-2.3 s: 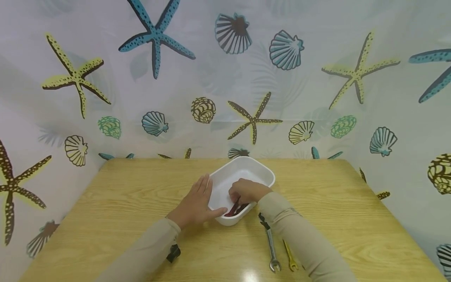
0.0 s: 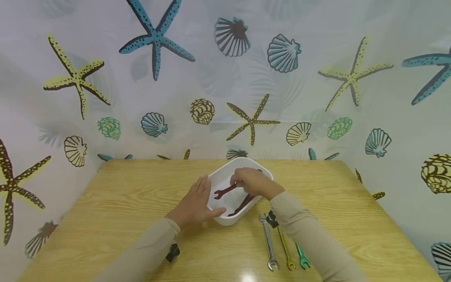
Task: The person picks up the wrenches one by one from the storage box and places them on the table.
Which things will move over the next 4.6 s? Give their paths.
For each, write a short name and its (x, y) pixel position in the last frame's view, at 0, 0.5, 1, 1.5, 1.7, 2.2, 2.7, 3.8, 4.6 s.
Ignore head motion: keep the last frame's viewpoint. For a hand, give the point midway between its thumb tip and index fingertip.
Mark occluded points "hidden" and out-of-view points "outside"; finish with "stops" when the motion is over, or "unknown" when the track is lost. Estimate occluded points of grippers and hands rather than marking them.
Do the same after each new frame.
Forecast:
red combination wrench: (238, 184) (257, 181) (292, 197) (309, 221) (311, 227) (310, 231) stops
right hand: (236, 184) (255, 179) (286, 191) (301, 210) (302, 215) (302, 220) (303, 222) (305, 223) (287, 188)

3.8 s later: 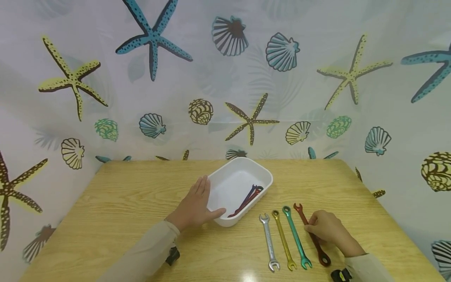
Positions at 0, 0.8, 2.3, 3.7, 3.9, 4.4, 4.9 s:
orange-red combination wrench: (247, 202) (247, 202) (244, 203) (236, 198) (236, 198) (236, 195) (239, 186)
right hand: (305, 223) (286, 188) (244, 200) (237, 197) (237, 197) (236, 193) (239, 184)

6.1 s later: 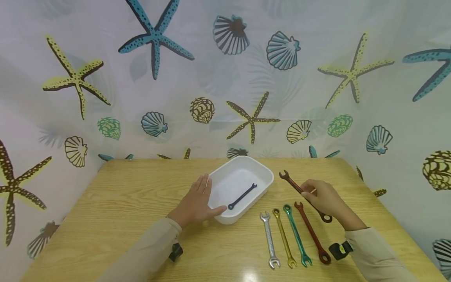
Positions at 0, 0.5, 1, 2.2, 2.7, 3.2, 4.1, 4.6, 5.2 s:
orange-red combination wrench: (305, 195) (320, 216) (324, 226) stops
right hand: (298, 189) (311, 206) (316, 216) (318, 218) (319, 219) (315, 213) (250, 184) (238, 191) (240, 197)

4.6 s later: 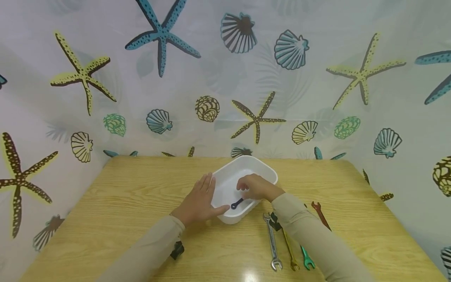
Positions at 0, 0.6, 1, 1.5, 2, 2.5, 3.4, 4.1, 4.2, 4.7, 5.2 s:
small purple combination wrench: (246, 196) (245, 195) (245, 196) (244, 195) (242, 181) (281, 179) (345, 224) (340, 229) (340, 229) (341, 230) hidden
right hand: (242, 191) (243, 197) (243, 197) (242, 195) (240, 180) (274, 173) (333, 211) (330, 215) stops

